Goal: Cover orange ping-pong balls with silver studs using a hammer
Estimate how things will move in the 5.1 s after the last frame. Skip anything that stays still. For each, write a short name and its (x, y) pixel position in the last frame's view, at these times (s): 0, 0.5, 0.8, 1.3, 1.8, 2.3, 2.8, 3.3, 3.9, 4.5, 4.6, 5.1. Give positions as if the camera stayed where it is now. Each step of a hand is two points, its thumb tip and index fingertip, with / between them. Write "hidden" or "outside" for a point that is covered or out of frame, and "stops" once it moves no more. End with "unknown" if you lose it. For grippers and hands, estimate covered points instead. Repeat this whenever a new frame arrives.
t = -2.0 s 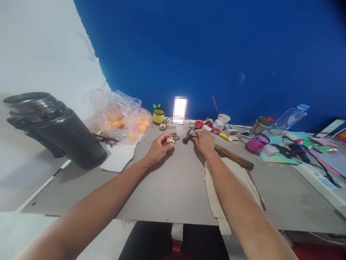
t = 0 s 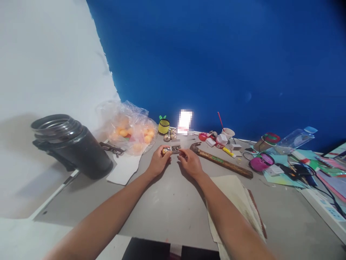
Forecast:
partly studded orange ping-pong ball: (165, 151) (165, 152) (165, 152) (166, 152) (167, 152) (167, 152) (167, 153) (169, 157) (168, 161) stops
small silver stud: hidden hidden hidden hidden hidden hidden (185, 141) (178, 160) (176, 162) (177, 160) stops
left hand: (173, 152)/(171, 149) (170, 155)/(170, 149) (170, 156)/(171, 150) (171, 156)/(172, 151) (171, 156)/(172, 151) (171, 157)/(172, 151) (173, 157)/(173, 150) (171, 152)/(174, 154) (173, 155)/(171, 160) (171, 150)/(174, 157) stops
right hand: (180, 156)/(178, 151) (186, 148)/(183, 149) (178, 148)/(177, 149) (176, 148)/(177, 151) (177, 147)/(178, 149) (177, 145)/(176, 146) (184, 139)/(187, 139) (177, 161)/(179, 161) (176, 162)/(178, 163) (176, 163)/(179, 162) (177, 162)/(180, 161) (177, 160)/(180, 160)

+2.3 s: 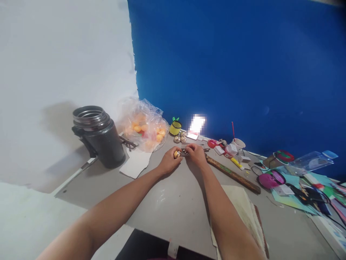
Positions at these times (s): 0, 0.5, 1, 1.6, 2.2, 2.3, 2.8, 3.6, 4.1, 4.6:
partly studded orange ping-pong ball: (177, 153) (178, 154) (179, 158) (178, 162) (180, 161) (180, 161) (180, 162) (185, 160) stops
small silver stud: hidden (198, 145) (188, 163) (186, 164) (187, 163) (187, 162) (188, 162) (192, 159) stops
left hand: (181, 159)/(182, 153) (184, 159)/(183, 152) (182, 154)/(184, 156) (184, 157)/(182, 161) (182, 152)/(185, 159) (183, 154)/(186, 159) (185, 152)/(184, 159) (190, 166)/(191, 156) (190, 169)/(188, 159) (190, 170)/(191, 160)
right hand: (187, 147)/(186, 149) (198, 144)/(199, 144) (188, 164)/(189, 164) (186, 165)/(188, 166) (186, 166)/(188, 165) (187, 164)/(189, 164) (188, 163)/(190, 163) (192, 160)/(194, 159) stops

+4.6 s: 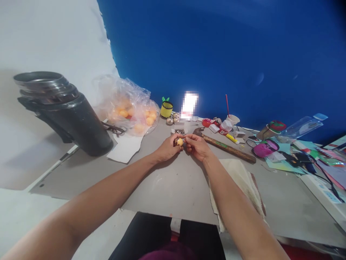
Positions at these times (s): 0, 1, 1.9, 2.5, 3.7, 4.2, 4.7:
left hand: (184, 149)/(184, 139) (186, 147)/(181, 141) (183, 149)/(183, 142) (181, 148)/(180, 143) (180, 149)/(180, 144) stops
right hand: (185, 138)/(185, 138) (185, 137)/(187, 138) (184, 138)/(185, 140) (183, 140)/(184, 140) (182, 142)/(183, 142) (181, 144)/(182, 145) (181, 144)/(183, 146)

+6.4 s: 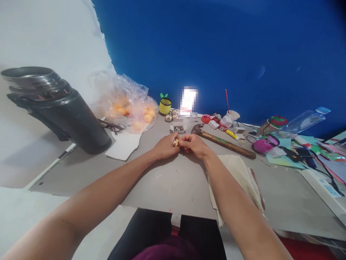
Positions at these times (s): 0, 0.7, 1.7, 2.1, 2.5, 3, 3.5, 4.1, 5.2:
left hand: (177, 148)/(177, 144) (183, 146)/(179, 144) (184, 141)/(179, 143) (184, 142)/(182, 135) (183, 142)/(182, 134) (182, 139)/(180, 141) (181, 139)/(179, 138) (183, 143)/(181, 137) (182, 143)/(180, 135)
right hand: (177, 142)/(180, 145) (178, 143)/(180, 145) (179, 143)/(179, 143) (181, 139)/(180, 141) (180, 140)/(181, 143) (180, 139)/(180, 141) (181, 138)/(181, 140) (180, 138)/(181, 140) (182, 137)/(183, 136)

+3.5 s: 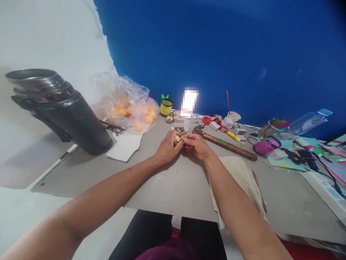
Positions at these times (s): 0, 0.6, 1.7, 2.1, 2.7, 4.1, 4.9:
left hand: (182, 141)/(180, 140) (184, 144)/(182, 138) (183, 144)/(181, 137) (183, 145)/(182, 138) (181, 146)/(183, 140) (176, 144)/(178, 140) (175, 143)/(178, 140)

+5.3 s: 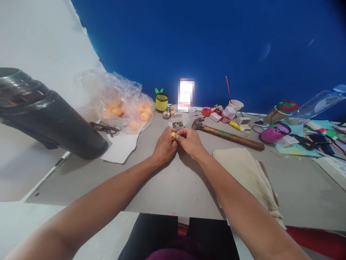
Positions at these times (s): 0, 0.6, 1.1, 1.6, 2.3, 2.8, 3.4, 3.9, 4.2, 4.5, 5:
left hand: (175, 140)/(177, 135) (176, 140)/(177, 137) (178, 139)/(179, 134) (180, 133)/(182, 132) (179, 131)/(177, 133) (177, 139)/(176, 134) (182, 140)/(182, 138) (182, 140)/(183, 140) (182, 141)/(182, 141) (177, 131)/(178, 133) (178, 132)/(180, 135)
right hand: (173, 137)/(176, 138) (178, 137)/(177, 138) (174, 133)/(178, 134) (177, 132)/(181, 134) (181, 134)/(181, 135) (180, 139)/(179, 139) (181, 139)/(180, 139) (182, 140)/(181, 140) (182, 140)/(180, 140) (179, 137)/(180, 138) (175, 139)/(178, 139)

